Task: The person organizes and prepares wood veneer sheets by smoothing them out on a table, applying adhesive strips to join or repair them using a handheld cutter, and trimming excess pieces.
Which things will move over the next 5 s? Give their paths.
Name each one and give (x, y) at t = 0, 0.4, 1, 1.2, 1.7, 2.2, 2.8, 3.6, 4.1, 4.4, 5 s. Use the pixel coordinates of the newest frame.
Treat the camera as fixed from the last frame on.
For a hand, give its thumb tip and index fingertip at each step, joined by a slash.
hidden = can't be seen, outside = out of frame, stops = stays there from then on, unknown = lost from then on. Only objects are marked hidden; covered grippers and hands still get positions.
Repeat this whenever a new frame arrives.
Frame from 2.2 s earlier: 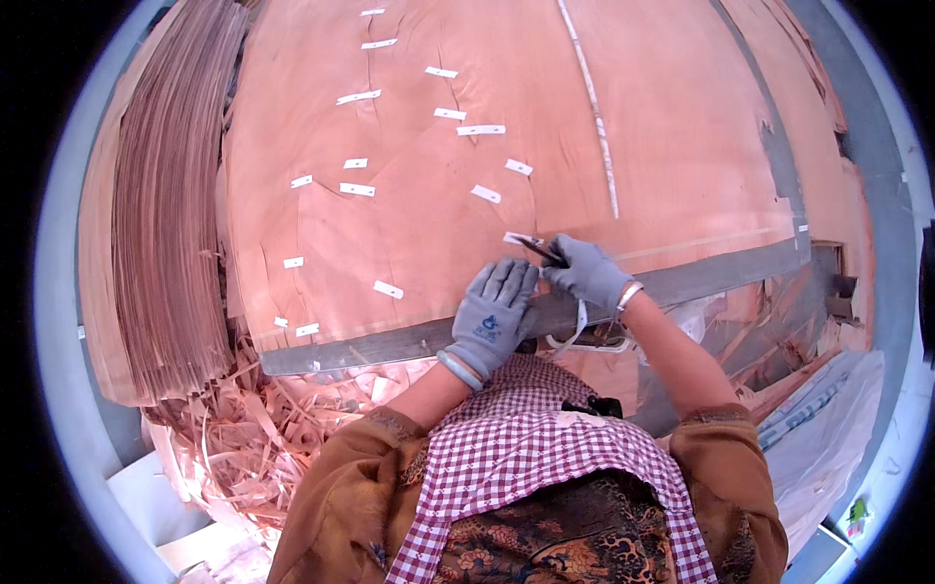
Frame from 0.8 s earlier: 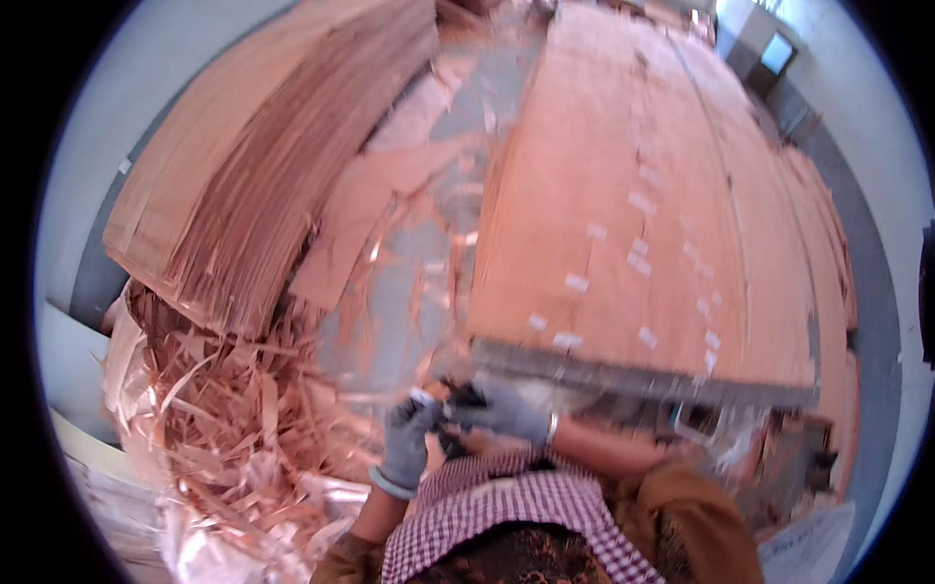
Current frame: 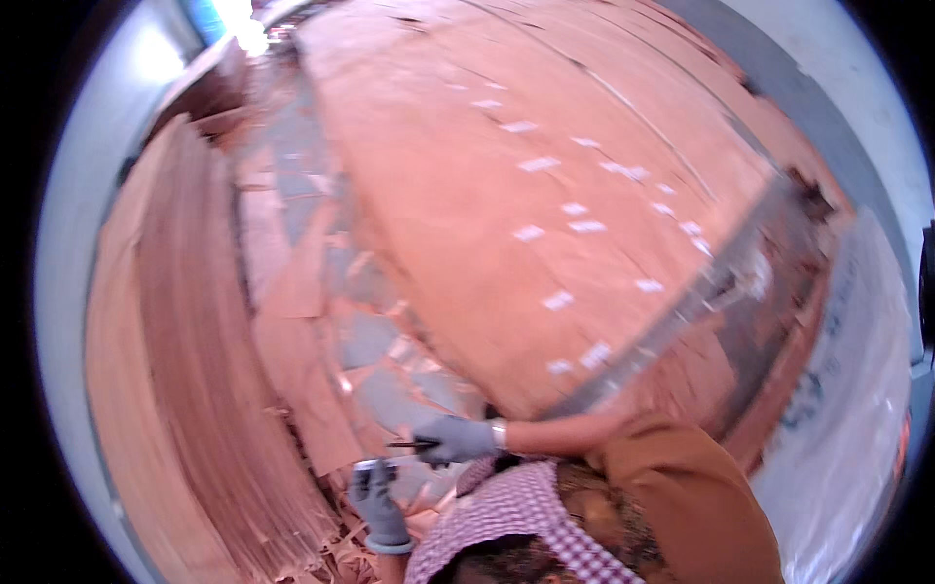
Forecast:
black handheld cutter: (413, 444) (456, 314) (496, 227) (500, 225) (393, 116) (354, 69) (319, 55) (333, 79) (338, 86) (351, 114) (358, 140)
long white adhesive tape strip: (368, 466) (331, 342) hidden hidden hidden hidden hidden hidden hidden hidden (326, 163)
long narrow veneer offcut: hidden hidden hidden hidden hidden hidden (293, 61) (293, 61) (308, 74) (323, 97) (322, 117)
left hand: (377, 470)/(385, 467) (334, 351)/(324, 335) (305, 242)/(312, 235) (289, 206)/(293, 207) (280, 142)/(282, 144) (304, 88)/(305, 91) (326, 75)/(326, 77) (326, 79)/(328, 81) (329, 83)/(330, 87) (328, 107)/(332, 111) (333, 125)/(340, 133)
right hand: (430, 460)/(426, 457) (461, 336)/(451, 326) (488, 240)/(497, 254) (492, 230)/(498, 242) (389, 123)/(392, 127) (350, 74)/(354, 79) (319, 58)/(325, 61) (331, 80)/(339, 82) (336, 87)/(345, 89) (345, 117)/(354, 121) (354, 142)/(367, 147)

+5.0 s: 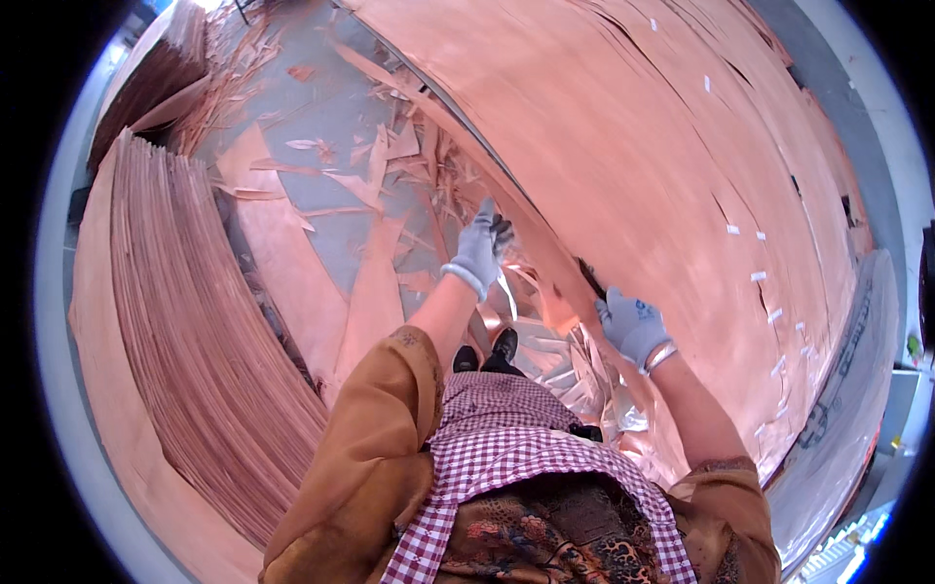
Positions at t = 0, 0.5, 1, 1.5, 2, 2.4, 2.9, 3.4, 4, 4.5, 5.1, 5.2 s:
black handheld cutter: (593, 280) (634, 329) (652, 370) (678, 420) (699, 472) (705, 499) (724, 539) (722, 507) (727, 508) (720, 510) (754, 500) (757, 500)
long white adhesive tape strip: (507, 292) hidden hidden hidden (621, 484) (647, 488) (636, 464) (603, 499) hidden hidden hidden hidden
long narrow veneer offcut: (526, 234) (564, 274) (635, 376) (658, 416) (667, 440) (676, 446) (658, 444) (635, 416) (582, 339) (616, 410) hidden hidden
left hand: (499, 205)/(509, 216) (574, 255)/(559, 260) (640, 350)/(630, 355) (664, 401)/(651, 387) (660, 437)/(650, 430) (682, 440)/(669, 445) (650, 443)/(646, 445) (629, 459)/(624, 454) (598, 346)/(594, 348) (625, 462)/(626, 454) (693, 489)/(712, 473) (695, 490)/(708, 476)
right hand: (601, 298)/(613, 301) (640, 350)/(651, 352) (662, 396)/(667, 391) (682, 442)/(687, 438) (701, 487)/(706, 483) (707, 511)/(712, 507) (721, 546)/(723, 543) (712, 517)/(728, 503) (714, 514)/(731, 502) (713, 514)/(722, 508) (744, 506)/(741, 506) (746, 508)/(743, 507)

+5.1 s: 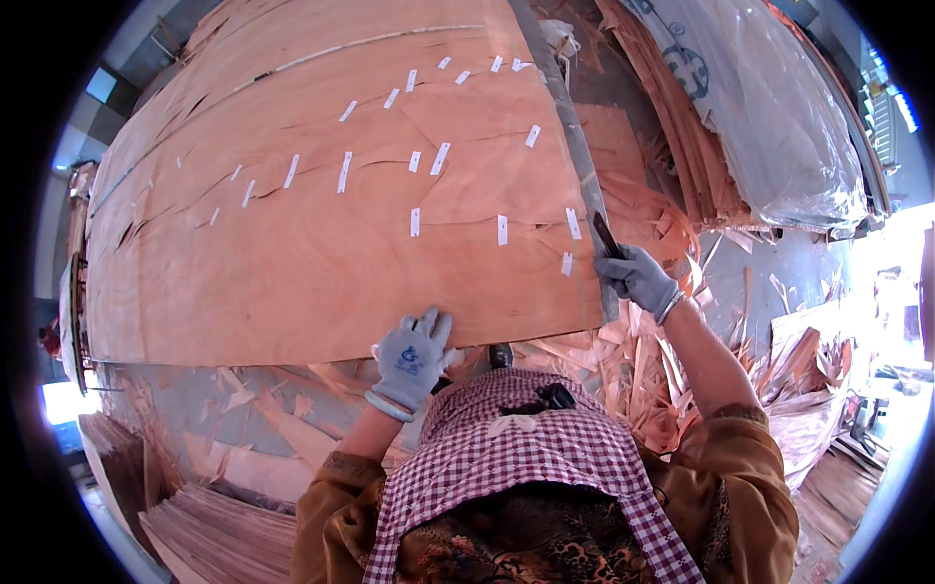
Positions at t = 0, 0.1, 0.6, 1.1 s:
black handheld cutter: (606, 238) (608, 233) (556, 222) (536, 214)
left hand: (451, 354)/(445, 317) (451, 353)/(444, 325) (484, 351)/(483, 337) (504, 336)/(515, 333)
right hand: (599, 263)/(602, 266) (601, 262)/(603, 264) (566, 233)/(568, 224) (546, 228)/(554, 219)

